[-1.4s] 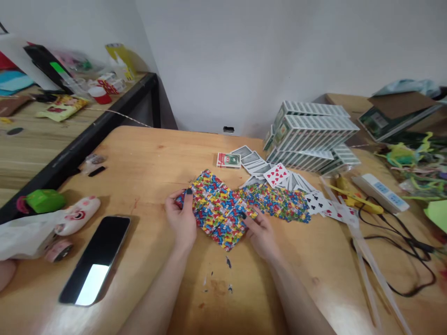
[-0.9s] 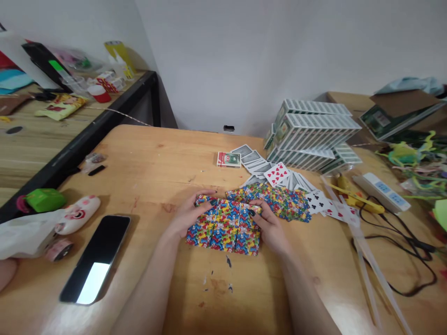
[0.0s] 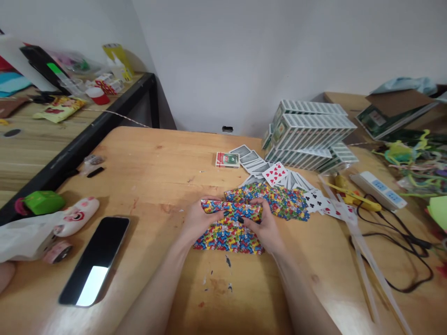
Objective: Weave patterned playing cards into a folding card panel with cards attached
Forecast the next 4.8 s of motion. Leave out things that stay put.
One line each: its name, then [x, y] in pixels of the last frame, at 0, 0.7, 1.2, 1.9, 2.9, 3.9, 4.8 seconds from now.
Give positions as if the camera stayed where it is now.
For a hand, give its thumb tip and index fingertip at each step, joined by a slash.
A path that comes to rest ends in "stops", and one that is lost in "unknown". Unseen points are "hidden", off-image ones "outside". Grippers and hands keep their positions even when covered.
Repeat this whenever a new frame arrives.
left hand: [224, 213]/[220, 201] [215, 200]/[217, 207] [217, 202]/[214, 214] [222, 207]/[219, 218] [208, 217]/[207, 218] [222, 210]/[215, 198] [224, 211]/[224, 201]
right hand: [244, 219]/[252, 205] [247, 222]/[244, 212] [244, 222]/[244, 212] [245, 221]/[246, 210] [265, 204]/[245, 209] [252, 210]/[255, 197] [240, 216]/[237, 208]

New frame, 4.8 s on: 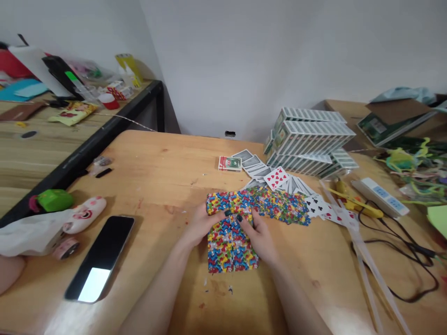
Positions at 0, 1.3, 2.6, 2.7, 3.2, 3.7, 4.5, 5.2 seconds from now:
colorful woven card panel: [230, 232] [232, 228] [239, 222] [238, 220] [240, 220] [239, 222] [240, 223] [237, 219]
left hand: [226, 213]/[226, 203] [225, 206]/[223, 201] [230, 215]/[231, 207] [234, 216]/[233, 207] [224, 217]/[228, 215] [225, 218]/[229, 212] [231, 219]/[227, 224] [233, 214]/[233, 211]
right hand: [242, 218]/[239, 211] [244, 216]/[244, 204] [248, 216]/[255, 200] [246, 218]/[253, 199] [250, 216]/[251, 201] [247, 219]/[249, 207] [241, 225]/[249, 206] [254, 212]/[252, 206]

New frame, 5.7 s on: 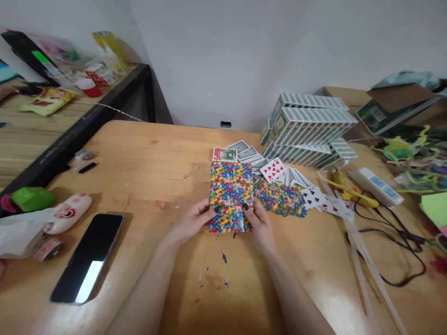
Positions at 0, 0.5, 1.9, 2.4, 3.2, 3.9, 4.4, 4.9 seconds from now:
colorful woven card panel: [231, 197] [233, 198] [225, 226] [229, 230] [230, 224] [228, 219] [226, 217] [218, 224]
left hand: [221, 212]/[226, 205] [227, 209]/[227, 205] [214, 200]/[216, 194] [217, 205]/[220, 200] [220, 204]/[220, 200] [225, 203]/[220, 197] [228, 212]/[218, 193] [213, 201]/[211, 195]
right hand: [246, 208]/[245, 198] [243, 209]/[242, 205] [241, 209]/[239, 201] [241, 210]/[238, 202] [243, 210]/[242, 198] [241, 204]/[239, 194] [240, 202]/[236, 193] [239, 207]/[232, 212]

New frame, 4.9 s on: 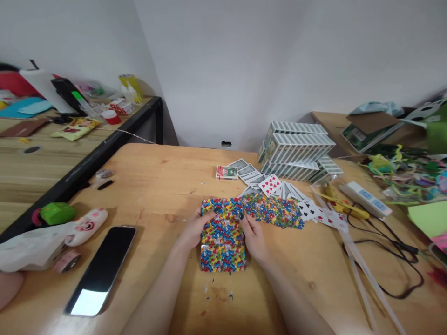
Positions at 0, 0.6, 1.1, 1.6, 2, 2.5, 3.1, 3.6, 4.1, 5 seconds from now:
colorful woven card panel: [223, 234] [222, 234] [222, 237] [222, 238] [222, 238] [219, 240] [215, 238] [213, 237] [214, 238] [214, 244]
black face card with colorful back: hidden [268, 211] [260, 210] [257, 210] [256, 210] [254, 212] [258, 210] [250, 213] [250, 212] [250, 220]
left hand: [218, 213]/[216, 208] [215, 209]/[217, 199] [217, 211]/[217, 199] [217, 211]/[217, 202] [217, 211]/[216, 202] [216, 213]/[215, 205] [211, 210]/[211, 200] [210, 210]/[210, 200] [211, 211]/[211, 202] [216, 215]/[216, 205]
right hand: [241, 219]/[235, 224] [262, 214]/[271, 203] [257, 217]/[262, 207] [262, 213]/[267, 220] [259, 213]/[264, 221] [256, 215]/[256, 215] [268, 213]/[269, 227] [258, 216]/[259, 205] [257, 214]/[259, 206] [257, 217]/[254, 215]

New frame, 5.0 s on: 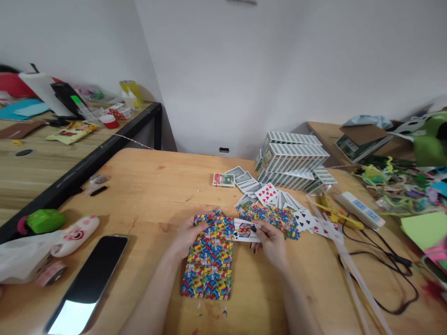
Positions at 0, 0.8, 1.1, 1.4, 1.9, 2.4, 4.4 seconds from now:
colorful woven card panel: [210, 256] [212, 263] [214, 265] [214, 265] [214, 267] [216, 267] [224, 260]
left hand: [212, 225]/[213, 214] [218, 234]/[217, 230] [219, 233]/[218, 229] [221, 233]/[219, 228] [224, 234]/[222, 226] [223, 235]/[221, 231] [222, 228]/[221, 224]
right hand: [254, 228]/[251, 225] [245, 231]/[251, 249] [242, 231]/[247, 246] [241, 232]/[242, 240] [240, 232]/[242, 245] [241, 232]/[243, 244] [259, 224]/[241, 221]

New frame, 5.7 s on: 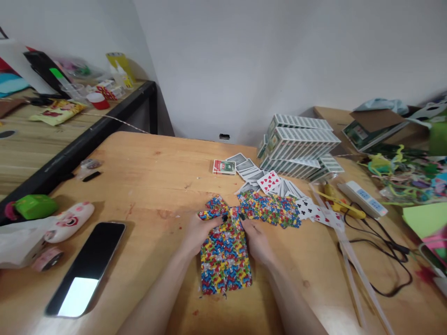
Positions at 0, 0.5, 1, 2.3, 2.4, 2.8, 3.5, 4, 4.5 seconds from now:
colorful woven card panel: [224, 250] [225, 251] [223, 246] [218, 214] [218, 213] [215, 212] [217, 216] stops
black face card with colorful back: [235, 214] [234, 215] [233, 211] [235, 184] [236, 184] [230, 181] [237, 188] [237, 189] [240, 193]
red diamonds card with colorful back: hidden hidden hidden [261, 211] [265, 210] [256, 208] [254, 206] [250, 211] [250, 216]
left hand: [226, 220]/[225, 213] [225, 219]/[225, 214] [222, 217]/[221, 211] [211, 208]/[210, 206] [210, 208]/[209, 206] [207, 206]/[206, 202] [210, 209]/[209, 205] stops
right hand: [242, 219]/[236, 229] [241, 218]/[242, 235] [234, 224]/[233, 217] [261, 210]/[274, 197] [263, 210]/[269, 200] [263, 213]/[262, 213] [258, 212]/[267, 196] [254, 215]/[259, 204] [253, 218]/[253, 210]

